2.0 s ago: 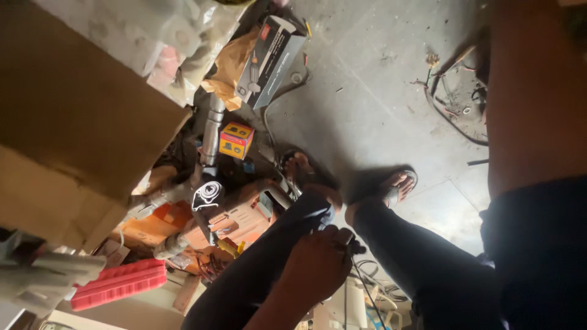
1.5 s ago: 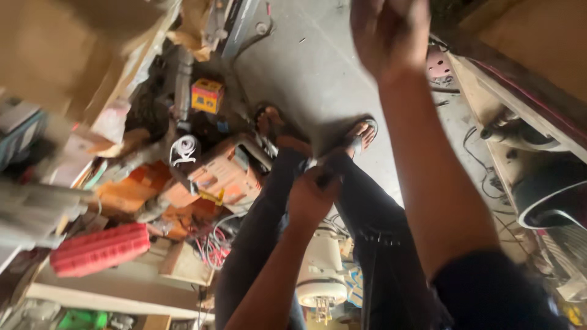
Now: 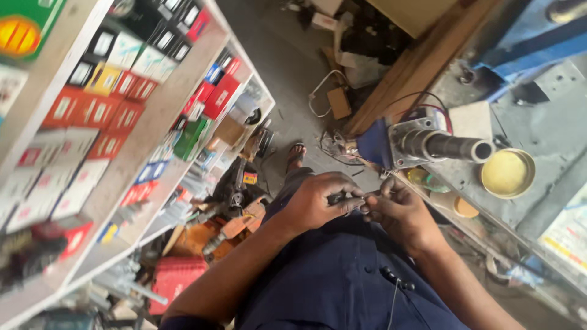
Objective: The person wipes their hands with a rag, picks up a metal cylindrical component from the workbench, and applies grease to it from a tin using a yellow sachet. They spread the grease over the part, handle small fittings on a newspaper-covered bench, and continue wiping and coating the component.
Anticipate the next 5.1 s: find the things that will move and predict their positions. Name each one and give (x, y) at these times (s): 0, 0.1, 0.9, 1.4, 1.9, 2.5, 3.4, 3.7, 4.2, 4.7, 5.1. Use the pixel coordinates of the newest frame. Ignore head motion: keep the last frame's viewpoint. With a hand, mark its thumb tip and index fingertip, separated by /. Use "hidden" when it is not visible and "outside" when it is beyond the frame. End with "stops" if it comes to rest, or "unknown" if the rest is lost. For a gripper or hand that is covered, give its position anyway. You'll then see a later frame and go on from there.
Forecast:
dark grey rag: (338, 197) (342, 180) (391, 118) hidden hidden (359, 141) (352, 120) (369, 96) (340, 180) (412, 244) (418, 224)
shallow round gold tin: (507, 173) (507, 173) (507, 173) (507, 173) (507, 173) (507, 173) (501, 173) (501, 172) outside outside outside
left hand: (357, 205)/(356, 193) (362, 188)/(361, 178) (412, 130)/(421, 112) (394, 143)/(411, 127) (373, 141)/(408, 122) (368, 157)/(418, 124) (370, 132)/(349, 116) (368, 57)/(352, 81) (326, 167)/(322, 175) (418, 249)/(406, 231) (436, 234)/(421, 219)
right hand: (376, 198)/(385, 196) (388, 199)/(399, 201) (397, 180)/(420, 174) (396, 189)/(415, 181) (396, 183)/(414, 175) (399, 174)/(430, 162) (465, 177)/(550, 182) (494, 180)/(576, 153) outside outside outside

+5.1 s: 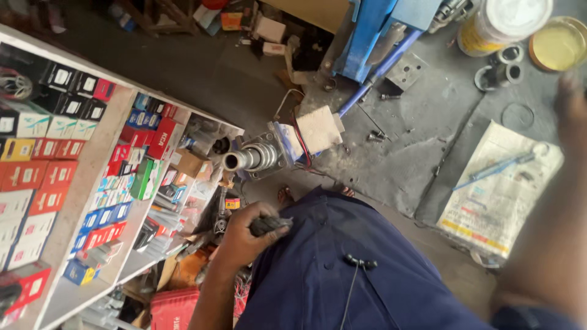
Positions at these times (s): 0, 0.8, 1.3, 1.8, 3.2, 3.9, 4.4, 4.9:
dark grey rag: (270, 225) (322, 236) (356, 229) (411, 218) (430, 222) (405, 210) (409, 234) (436, 263)
left hand: (286, 231)/(274, 220) (289, 269)/(320, 239) (366, 285)/(398, 232) (468, 255)/(462, 238) (460, 272)/(454, 252) (421, 233)/(426, 231) (471, 262)/(472, 249) (516, 323)/(522, 290)
right hand: (552, 76)/(557, 75) (350, 299)/(355, 292) (364, 269)/(374, 256) (457, 271)/(466, 245) (469, 262)/(472, 233) (488, 255)/(481, 248) (557, 320)/(464, 269) (520, 274)/(508, 253)

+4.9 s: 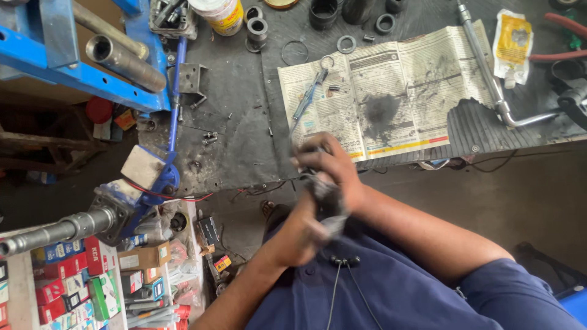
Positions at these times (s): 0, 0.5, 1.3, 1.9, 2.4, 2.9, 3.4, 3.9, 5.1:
dark grey rag: (325, 197) (312, 178) (246, 144) stops
yellow and white grease sachet: (514, 46) (514, 46) (542, 34) (290, 155) (251, 205) (164, 276) (134, 303) (143, 282) (211, 200)
left hand: (314, 206)/(324, 175) (291, 165)/(292, 147) (237, 179)/(254, 151) (276, 165)/(276, 157) (225, 223)/(215, 216) (116, 310)/(98, 299) outside outside/(71, 310) (93, 247)/(48, 244)
right hand: (310, 165)/(305, 155) (361, 170)/(317, 163) (552, 38)/(552, 28) (317, 169)/(318, 158) (242, 214)/(239, 204) (152, 287)/(140, 279) (109, 321)/(103, 311) (123, 289)/(126, 278) (178, 208)/(183, 202)

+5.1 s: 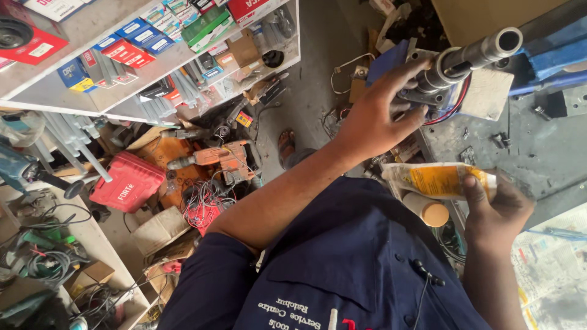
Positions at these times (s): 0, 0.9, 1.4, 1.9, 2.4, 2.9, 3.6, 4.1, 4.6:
yellow and white grease sachet: (440, 181) (439, 191) (446, 198) (450, 200) (454, 199) (455, 204) (455, 202) (459, 206) (464, 205)
left hand: (426, 114)/(424, 58) (440, 132)/(429, 71) (426, 126)/(418, 77) (426, 124)/(430, 72) (440, 147)/(451, 106) (437, 145)/(444, 101) (396, 74)/(467, 102) (430, 131)/(436, 126) (409, 138)/(450, 100)
right hand: (467, 178)/(469, 177) (464, 191)/(465, 187) (471, 198)/(471, 196) (476, 202)/(476, 198) (478, 200)/(477, 197) (478, 205)/(475, 202) (478, 203)/(478, 200) (482, 208)/(482, 204) (487, 207)/(486, 204)

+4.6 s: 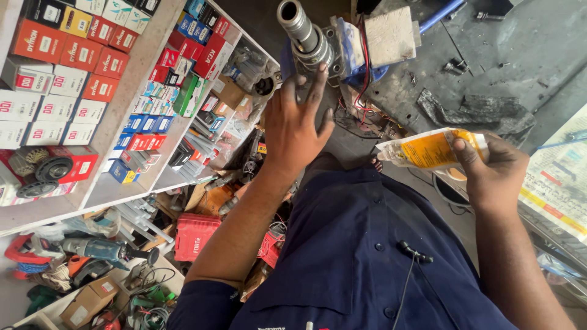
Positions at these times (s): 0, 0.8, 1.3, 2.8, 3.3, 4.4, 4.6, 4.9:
yellow and white grease sachet: (434, 149) (433, 145) (434, 148) (408, 161) (393, 144) (356, 104) (340, 119) (331, 130)
left hand: (329, 112)/(321, 66) (309, 111)/(324, 54) (296, 102)/(318, 58) (397, 174)/(413, 139) (378, 159)/(394, 123) outside outside outside
right hand: (457, 141)/(459, 138) (457, 137)/(460, 135) (458, 140)/(460, 137) (419, 163)/(418, 156) (400, 144)/(402, 137) (362, 106)/(379, 99) (344, 128)/(361, 125) (337, 141)/(354, 145)

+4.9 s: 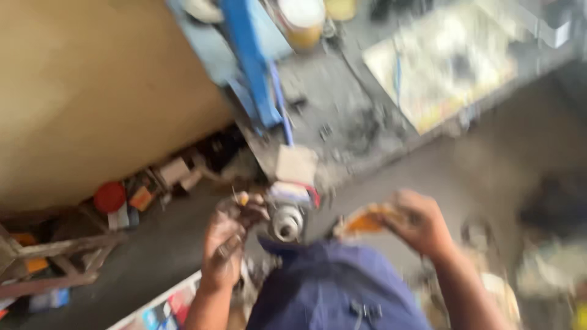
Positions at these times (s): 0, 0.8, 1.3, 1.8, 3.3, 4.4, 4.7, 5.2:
yellow and white grease sachet: (367, 221) (381, 185) (360, 208) (364, 226) (368, 231) (370, 248) (373, 251) (372, 241)
left hand: (240, 238)/(245, 198) (247, 221)/(265, 191) (217, 201)/(263, 190) (235, 187)/(281, 195) (236, 185)/(278, 207) (241, 225)/(280, 201) (253, 250)/(286, 207) (268, 258)/(276, 210)
right hand: (379, 220)/(387, 208) (391, 178)/(394, 175) (369, 202)/(373, 202) (374, 221)/(379, 221) (378, 226)/(383, 227) (382, 245)/(387, 243) (386, 248)/(390, 247) (384, 236)/(389, 234)

